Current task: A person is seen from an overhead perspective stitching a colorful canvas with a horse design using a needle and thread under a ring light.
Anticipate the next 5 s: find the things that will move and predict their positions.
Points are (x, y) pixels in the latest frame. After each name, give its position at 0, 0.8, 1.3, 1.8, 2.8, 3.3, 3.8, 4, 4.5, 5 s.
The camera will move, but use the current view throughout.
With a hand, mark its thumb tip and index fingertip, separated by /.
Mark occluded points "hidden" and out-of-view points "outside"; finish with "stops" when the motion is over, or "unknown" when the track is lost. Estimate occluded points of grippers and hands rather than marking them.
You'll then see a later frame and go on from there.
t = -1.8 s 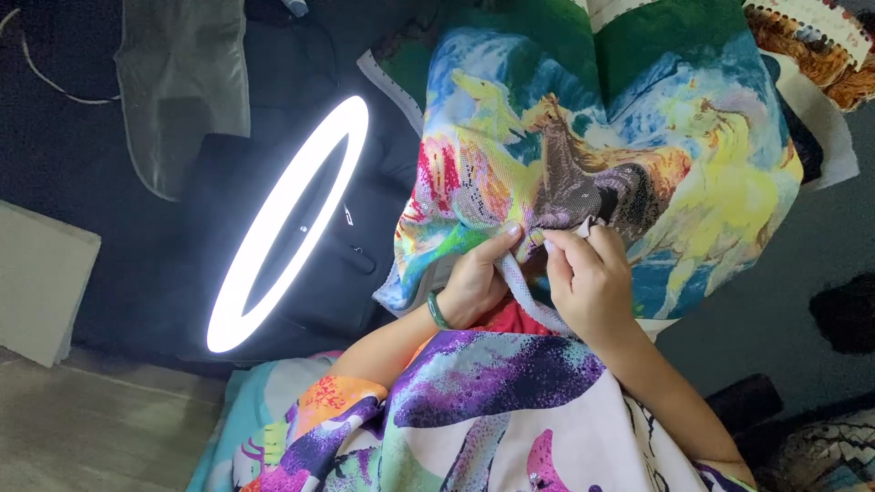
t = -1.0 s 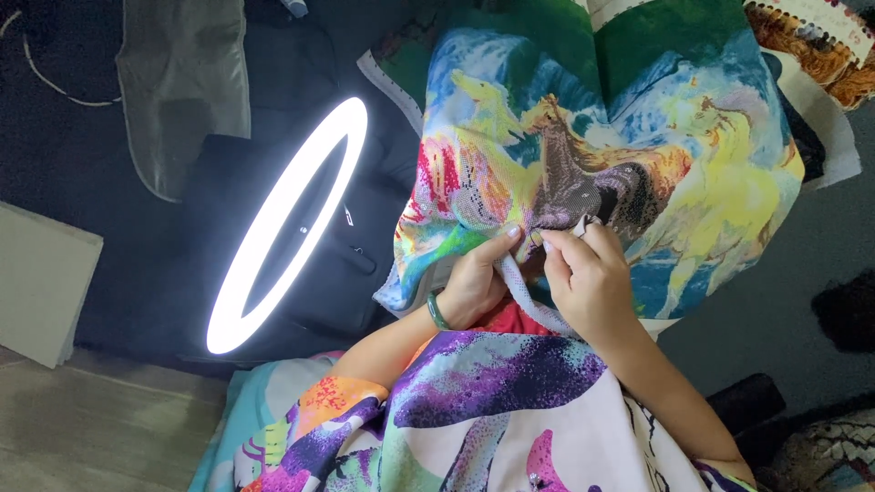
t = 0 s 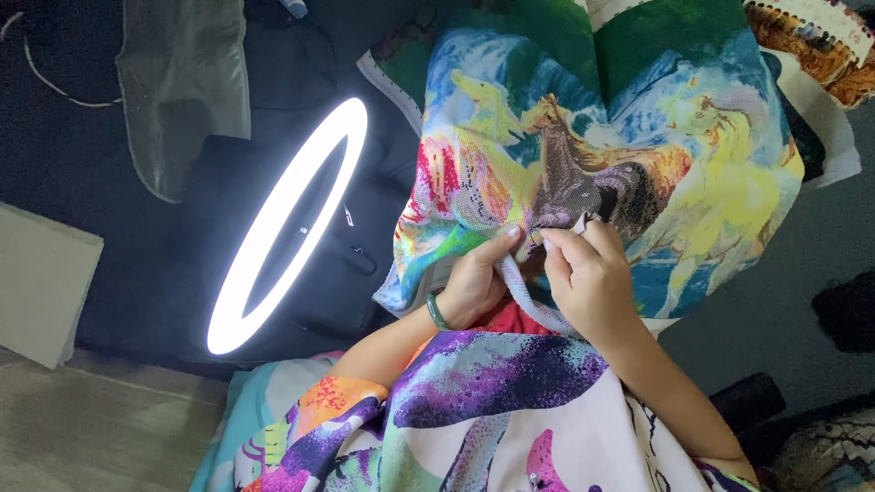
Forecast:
needle with thread: (537, 231) (536, 231) (539, 234) (537, 232) (571, 246) (594, 255) (536, 234) stops
left hand: (524, 230)/(525, 227) (533, 232)/(528, 222) (533, 228)/(522, 213) (539, 235)/(530, 223) (530, 220)/(521, 217) (522, 230)/(514, 213) (522, 230)/(517, 209) (521, 237)/(514, 217) (520, 238)/(515, 223) (529, 232)/(524, 222)
right hand: (556, 240)/(546, 233) (555, 234)/(546, 231) (543, 229)/(545, 233) (537, 234)/(554, 227) (737, 276)/(731, 280) (626, 258)/(609, 262) (556, 241)/(545, 236) stops

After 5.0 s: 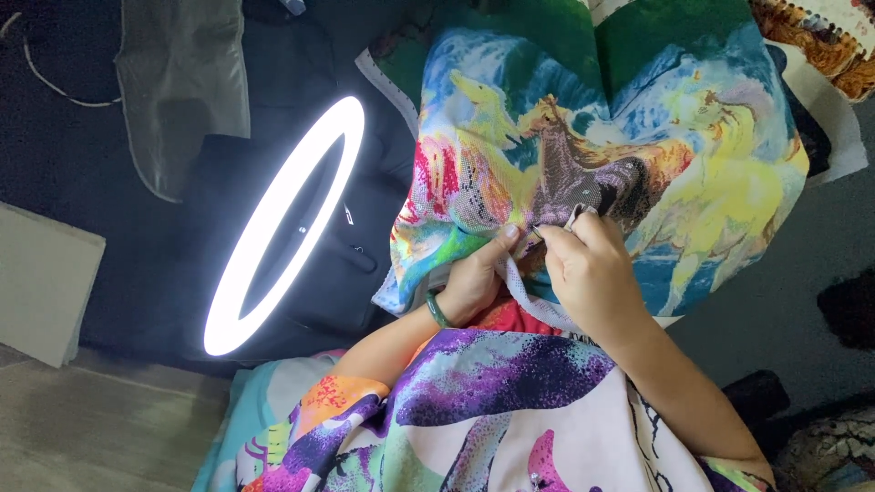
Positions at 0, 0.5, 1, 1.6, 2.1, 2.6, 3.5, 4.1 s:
right hand: (557, 236)/(544, 231) (554, 227)/(552, 225) (548, 234)/(548, 234) (544, 226)/(547, 231) (548, 223)/(547, 230) (555, 222)/(555, 231) (544, 227)/(547, 228) (553, 225)/(552, 212)

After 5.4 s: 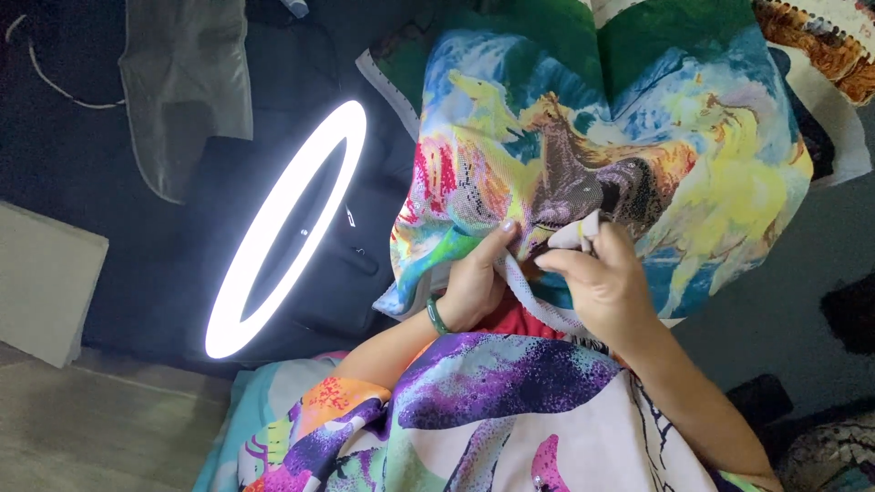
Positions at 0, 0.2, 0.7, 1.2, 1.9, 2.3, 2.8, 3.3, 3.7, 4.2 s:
needle with thread: (535, 256) (533, 232) (532, 225) (533, 225) (536, 229) (535, 229) (524, 225) (761, 362) (790, 268) (529, 223)
left hand: (523, 223)/(517, 208) (525, 230)/(521, 220) (528, 229)/(519, 219) (526, 223)/(518, 213) (526, 230)/(514, 216) (526, 229)/(515, 217) (539, 235)/(527, 223) (513, 216)/(516, 209) (511, 217)/(504, 204) (522, 228)/(513, 214)
right hand: (555, 256)/(544, 264) (555, 234)/(538, 231) (550, 228)/(541, 227) (544, 228)/(541, 226) (544, 228)/(549, 229) (539, 225)/(545, 230) (539, 224)/(522, 222) (644, 288)/(636, 287) (676, 240)/(678, 237) (546, 228)/(536, 226)

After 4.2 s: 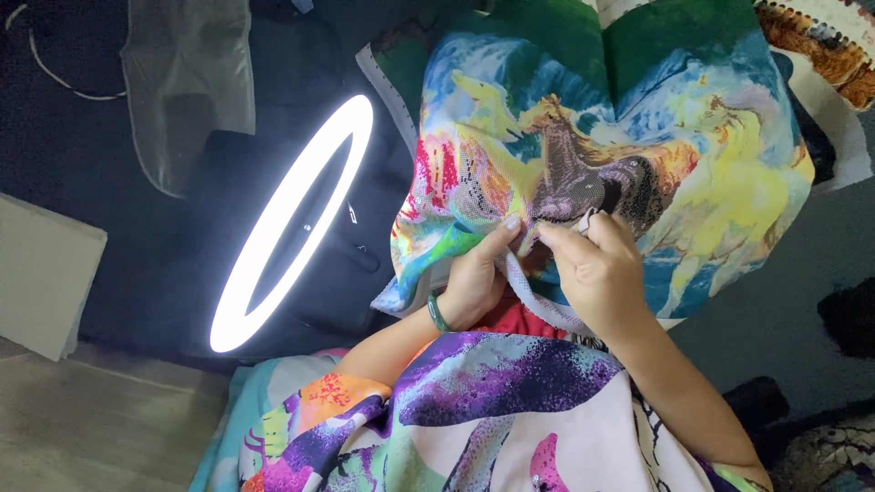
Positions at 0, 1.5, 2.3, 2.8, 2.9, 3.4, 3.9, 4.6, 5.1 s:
needle with thread: (536, 227) (542, 229) (525, 230) (694, 291) (796, 352) (766, 267) (585, 262) (530, 228) (532, 224)
left hand: (527, 231)/(518, 218) (528, 232)/(517, 219) (548, 244)/(536, 228) (522, 231)/(533, 215) (517, 223)/(531, 206) (504, 220)/(519, 219) (517, 237)/(509, 220) (518, 233)/(513, 217) (525, 237)/(515, 221)
right hand: (552, 232)/(542, 230) (545, 228)/(550, 229) (542, 228)/(530, 234) (704, 304)/(720, 311) (769, 342)/(777, 347) (805, 282)/(781, 262) (620, 264)/(594, 259) (558, 231)/(536, 228) (554, 233)/(540, 227)

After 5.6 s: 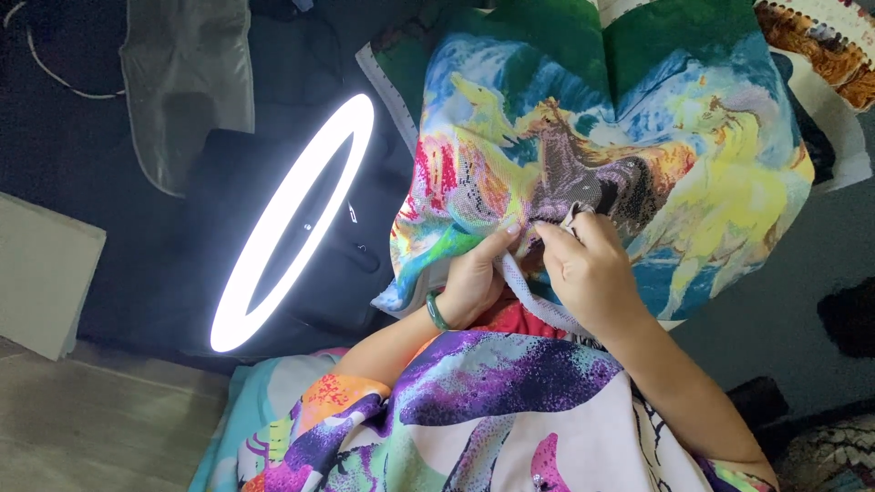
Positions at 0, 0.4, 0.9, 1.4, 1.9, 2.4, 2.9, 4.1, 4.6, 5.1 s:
colorful horse-design canvas: (599, 164) (598, 164) (599, 165) (599, 164) (599, 165) (597, 164) (599, 164) (598, 172) (605, 182) (605, 182)
left hand: (530, 233)/(518, 219) (531, 228)/(519, 217) (531, 228)/(518, 215) (529, 224)/(517, 211) (526, 238)/(517, 233) (532, 231)/(519, 222) (525, 241)/(513, 233) (522, 263)/(519, 276) (574, 306)/(574, 222) (528, 194)/(538, 198)
right hand: (555, 233)/(541, 226) (552, 233)/(540, 226) (551, 231)/(540, 225) (552, 232)/(540, 226) (560, 227)/(542, 227) (565, 197)/(538, 218) (553, 203)/(544, 222) (555, 242)/(561, 177) (557, 215)/(611, 151) (528, 201)/(526, 185)

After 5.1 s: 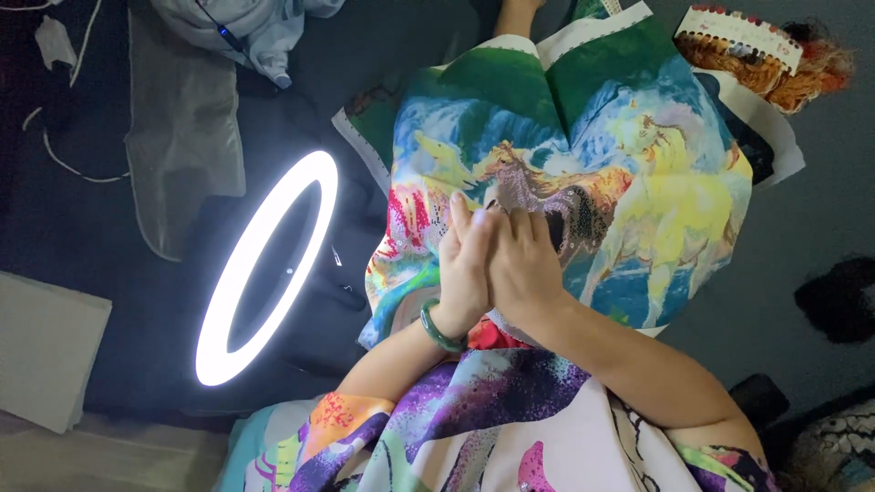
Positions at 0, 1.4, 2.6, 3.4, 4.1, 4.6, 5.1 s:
needle with thread: hidden hidden hidden hidden (487, 260) (576, 307) (800, 339)
left hand: (481, 218)/(492, 220) (400, 239)/(425, 295) (477, 321)/(466, 323) (484, 259)/(492, 254) (473, 255)/(492, 260) (472, 254)/(486, 255) (479, 259)/(483, 262)
right hand: (479, 224)/(477, 210) (429, 295)/(432, 263) (551, 270)/(570, 281) (505, 274)/(517, 233) (498, 257)/(482, 260) (582, 311)/(575, 314) (825, 320)/(785, 325)

